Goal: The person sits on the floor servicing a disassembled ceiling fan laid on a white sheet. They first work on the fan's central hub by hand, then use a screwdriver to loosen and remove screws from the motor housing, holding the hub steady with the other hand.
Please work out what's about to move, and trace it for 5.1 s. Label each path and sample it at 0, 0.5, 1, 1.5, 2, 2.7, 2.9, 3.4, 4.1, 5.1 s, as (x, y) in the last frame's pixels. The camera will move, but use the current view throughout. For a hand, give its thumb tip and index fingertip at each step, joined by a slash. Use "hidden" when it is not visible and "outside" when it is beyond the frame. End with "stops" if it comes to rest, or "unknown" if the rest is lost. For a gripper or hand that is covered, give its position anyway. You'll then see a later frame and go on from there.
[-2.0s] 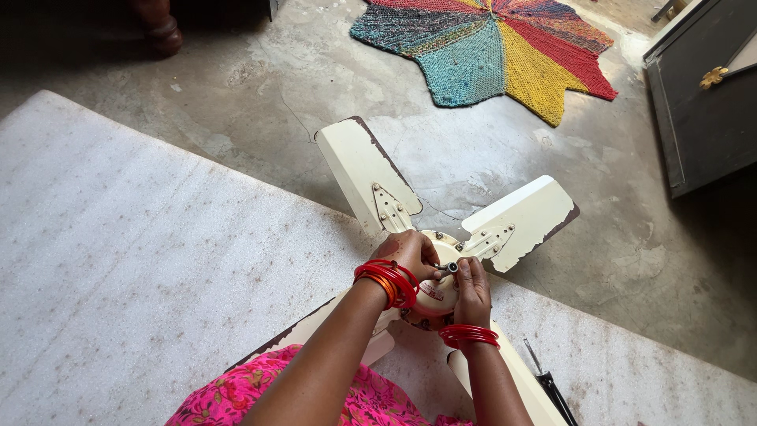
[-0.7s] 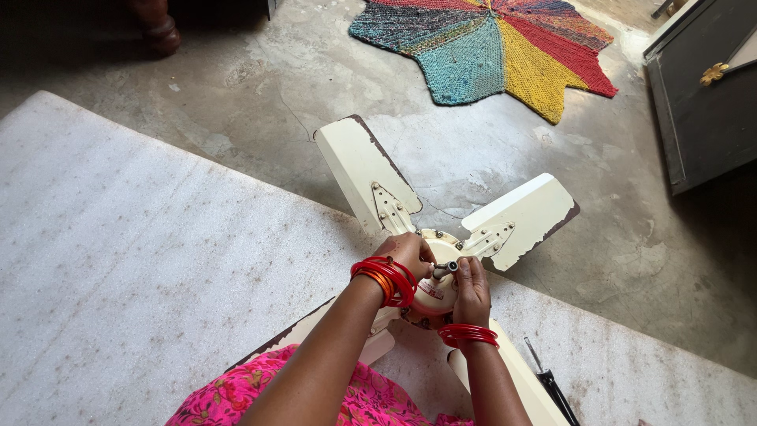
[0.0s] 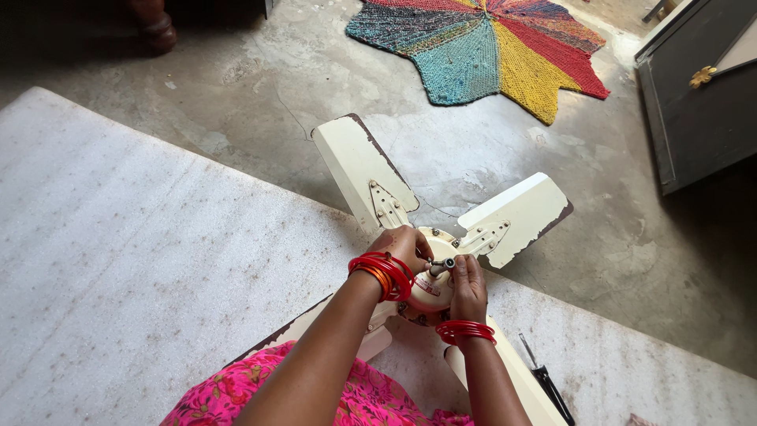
long metal bolt: (441, 264) (457, 259) (464, 252) (470, 252) (530, 277) (566, 341) (562, 347) (552, 355) hidden (567, 356)
small metal nut: hidden (431, 257) hidden hidden hidden (550, 348) (547, 346) (539, 340) hidden (564, 352)
left hand: (430, 270)/(428, 260) (432, 258)/(431, 248) (438, 251)/(436, 244) (441, 250)/(439, 246) (455, 242)/(453, 234) (528, 340)/(527, 333) (520, 334)/(520, 330) (509, 331)/(518, 326) (493, 295)/(499, 296) (389, 300)/(365, 245)
right hand: (461, 257)/(450, 268) (461, 258)/(457, 256) (470, 250)/(463, 245) (485, 250)/(478, 245) (549, 269)/(544, 263) (543, 335)/(539, 328) (527, 346)/(529, 339) (525, 354)/(518, 342) (520, 335)/(520, 330) (471, 346)/(479, 331)

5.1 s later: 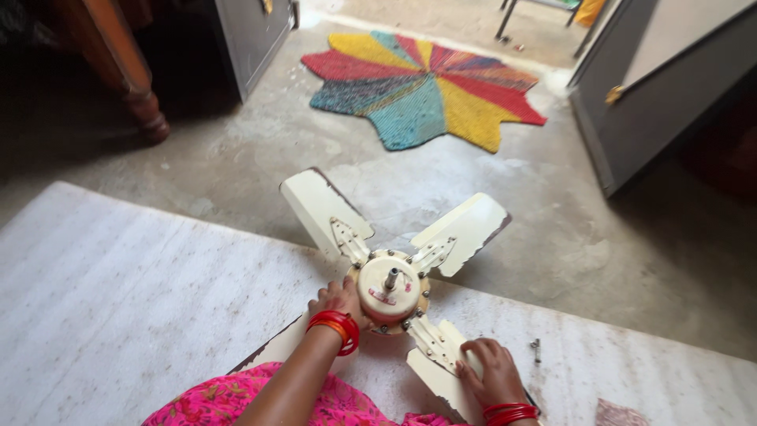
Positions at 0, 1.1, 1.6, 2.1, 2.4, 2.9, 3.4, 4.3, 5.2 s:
black-handled screwdriver: (511, 386) (511, 386) (511, 386) (504, 372) (483, 341) (470, 352) (449, 322) (459, 322) (445, 319)
left hand: (372, 327)/(345, 279) (358, 373)/(324, 292) (358, 360)/(324, 290) (361, 352)/(327, 289) (361, 353)/(326, 291) (360, 355)/(326, 291) (358, 350)/(329, 290) (387, 345)/(354, 271) (389, 344)/(361, 273)
right hand: (458, 363)/(465, 348) (438, 388)/(449, 341) (487, 376)/(486, 359) (504, 387)/(508, 369) (487, 347)/(481, 325) (477, 351)/(472, 346) (474, 356)/(451, 319) (479, 324)/(475, 320) (459, 336)/(461, 321)

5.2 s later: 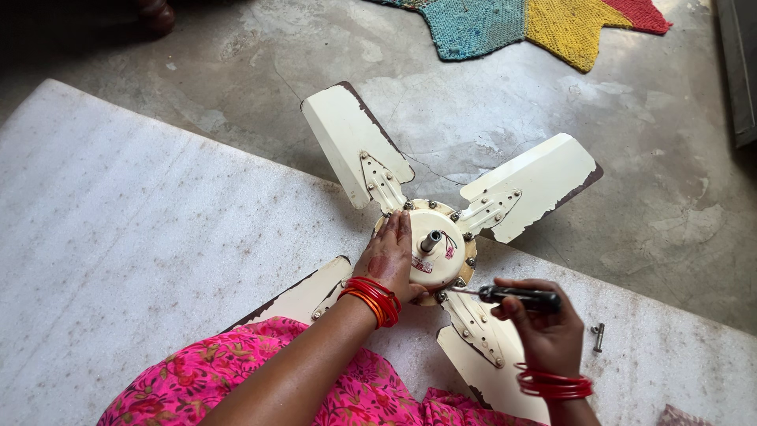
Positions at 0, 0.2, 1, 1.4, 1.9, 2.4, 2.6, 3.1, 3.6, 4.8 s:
cream four-blade ceiling fan: (426, 248) (426, 248) (428, 247) (432, 244) (439, 240) stops
black-handled screwdriver: (506, 296) (491, 305) (486, 305) (480, 297) (489, 287) (490, 283) stops
left hand: (424, 292)/(399, 210) (427, 290)/(399, 209) (426, 292)/(400, 208) (428, 286)/(407, 205) (433, 278)/(418, 200) stops
right hand: (510, 301)/(515, 283) (490, 312)/(497, 289) (478, 312)/(495, 289) (472, 304)/(500, 273) (483, 293)/(510, 266) (486, 288)/(513, 267) (485, 288)/(512, 267) (482, 283)/(509, 263) (476, 284)/(500, 264) (472, 280)/(499, 271)

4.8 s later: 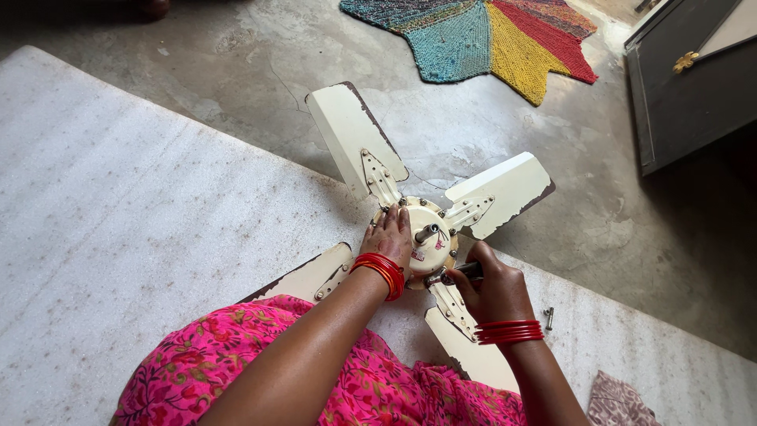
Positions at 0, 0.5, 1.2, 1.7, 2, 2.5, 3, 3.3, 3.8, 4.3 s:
left hand: (412, 276)/(400, 206) (410, 275)/(399, 205) (401, 260)/(401, 204) (406, 270)/(401, 205) stops
right hand: (447, 273)/(470, 265) (448, 279)/(460, 261) (461, 276)/(476, 236) (461, 274)/(471, 239) (454, 273)/(469, 240) (452, 260)/(465, 249) (460, 265)/(465, 252) (446, 266)/(458, 251) (452, 261)/(470, 239) (453, 265)/(461, 243)

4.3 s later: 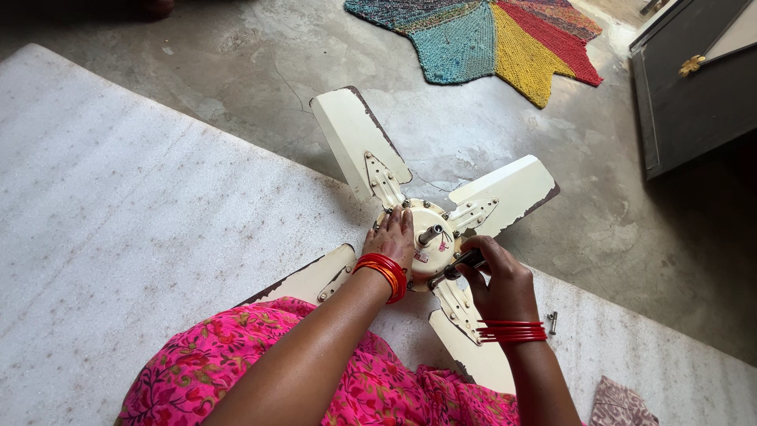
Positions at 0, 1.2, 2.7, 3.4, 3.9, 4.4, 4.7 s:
right hand: (457, 267)/(465, 245) (458, 265)/(465, 253) (457, 258)/(468, 242) (455, 259)/(457, 243) (461, 261)/(479, 245) (472, 268)/(475, 248) (453, 263)/(464, 227)

